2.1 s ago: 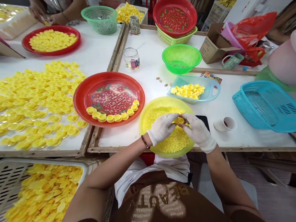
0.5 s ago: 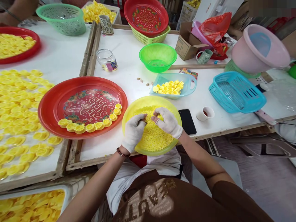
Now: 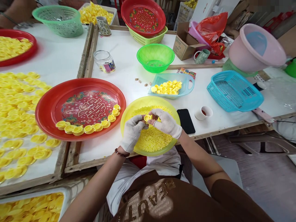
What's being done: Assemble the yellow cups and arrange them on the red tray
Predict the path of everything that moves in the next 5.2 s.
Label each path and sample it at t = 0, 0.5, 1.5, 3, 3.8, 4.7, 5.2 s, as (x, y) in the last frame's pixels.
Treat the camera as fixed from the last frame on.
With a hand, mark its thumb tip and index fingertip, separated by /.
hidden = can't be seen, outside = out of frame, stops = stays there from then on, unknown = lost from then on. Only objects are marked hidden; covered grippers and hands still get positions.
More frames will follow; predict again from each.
red round tray: (80, 109) (80, 109) (69, 116) (81, 117) (85, 116) (84, 117) (84, 117)
small yellow cup: (148, 118) (148, 118) (126, 115) hidden hidden (106, 129) (97, 137)
left hand: (146, 121)/(147, 117) (137, 122)/(137, 119) (63, 145)/(59, 145) (99, 142)/(97, 139) (105, 130)/(105, 132) (110, 126)/(110, 128) (146, 114)/(145, 115)
right hand: (150, 120)/(151, 116) (152, 119)/(152, 120) (129, 118)/(132, 119) (137, 117)/(136, 119) (141, 117)/(139, 119) (179, 100)/(177, 99) (147, 113)/(147, 115)

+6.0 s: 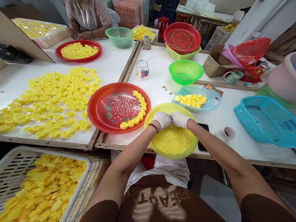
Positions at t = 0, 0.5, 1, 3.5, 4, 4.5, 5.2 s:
light blue scoop tray with handle: (197, 99) (197, 99) hidden (207, 99) stops
left hand: (170, 120)/(168, 122) (179, 120)/(173, 119) (178, 127)/(175, 122) (169, 124)/(165, 114) (164, 133)/(162, 125) (155, 128)/(152, 119) (168, 134)/(168, 130)
right hand: (171, 121)/(170, 123) (210, 106)/(224, 97) unknown

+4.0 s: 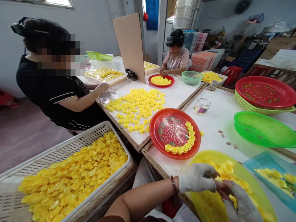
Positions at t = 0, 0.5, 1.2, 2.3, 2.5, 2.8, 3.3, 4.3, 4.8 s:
small yellow cup: hidden hidden (226, 189) (227, 187) (231, 186) (228, 185) (209, 162) (167, 142) (167, 142)
left hand: (226, 189)/(220, 176) (212, 174)/(209, 161) (224, 193)/(224, 187) (225, 191)/(226, 182) (226, 189)/(224, 181) (225, 190)/(226, 181) (207, 165)/(208, 157) (220, 178)/(219, 177) (222, 190)/(226, 181)
right hand: (222, 194)/(226, 183) (220, 188)/(214, 176) (265, 175)/(252, 183) (264, 182)/(254, 190) (240, 182)/(234, 185) (248, 182)/(239, 185) (241, 186)/(239, 193) (263, 183)/(253, 191) (266, 177)/(251, 180)

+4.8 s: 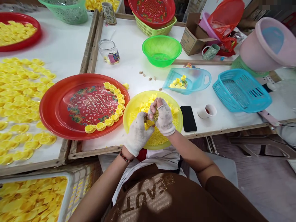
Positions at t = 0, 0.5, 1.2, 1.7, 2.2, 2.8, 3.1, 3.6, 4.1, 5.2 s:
small yellow cup: (150, 123) (150, 123) (149, 121) (109, 118) (96, 123) (79, 129) stops
small yellow cup: hidden hidden hidden hidden hidden (149, 119) (151, 124) (139, 122) (70, 126) (70, 126)
left hand: (150, 126)/(148, 118) (150, 127)/(149, 119) (150, 125)/(148, 117) (111, 118)/(112, 113) (104, 117)/(104, 116) (150, 123)/(149, 117) (152, 127)/(151, 123) (139, 123)/(137, 118) (65, 129)/(70, 123) (155, 121)/(150, 120)
right hand: (159, 97)/(156, 106) (160, 98)/(156, 107) (158, 109)/(158, 113) (151, 127)/(150, 128) (150, 118)/(154, 123) (164, 93)/(161, 103) (161, 96)/(158, 107) (159, 109)/(158, 115) (145, 134)/(149, 129) (164, 95)/(159, 108)

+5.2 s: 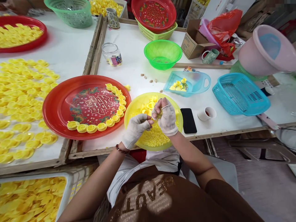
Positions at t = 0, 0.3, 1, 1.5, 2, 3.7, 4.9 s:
small yellow cup: (152, 120) (152, 120) (152, 120) (101, 109) (64, 122) stops
small yellow cup: hidden hidden hidden hidden hidden (150, 121) (56, 115)
left hand: (155, 122)/(151, 121) (154, 122)/(150, 120) (153, 125)/(151, 117) (104, 113)/(103, 105) (69, 119)/(68, 114) (152, 126)/(150, 118) (66, 113)/(58, 113)
right hand: (165, 97)/(160, 109) (168, 96)/(164, 107) (156, 111)/(153, 117) (154, 122)/(155, 125) (146, 135)/(149, 129) (159, 112)/(160, 117) (148, 130)/(147, 127)

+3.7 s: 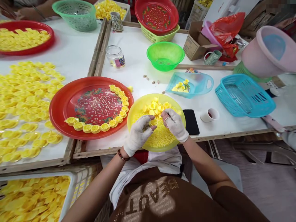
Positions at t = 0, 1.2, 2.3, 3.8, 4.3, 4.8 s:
small yellow cup: (153, 122) (62, 115) (66, 119) stops
small yellow cup: hidden hidden (153, 121) (63, 104) (66, 107) (69, 109)
left hand: (155, 127)/(153, 119) (71, 113)/(64, 113) (149, 124)/(153, 120) (71, 105)/(69, 105) (91, 102)/(85, 103) (150, 107)/(150, 108)
right hand: (162, 113)/(162, 118) (151, 131)/(150, 128) (166, 98)/(163, 108) (152, 129)/(152, 130) (147, 132)/(152, 135) (168, 104)/(168, 111)

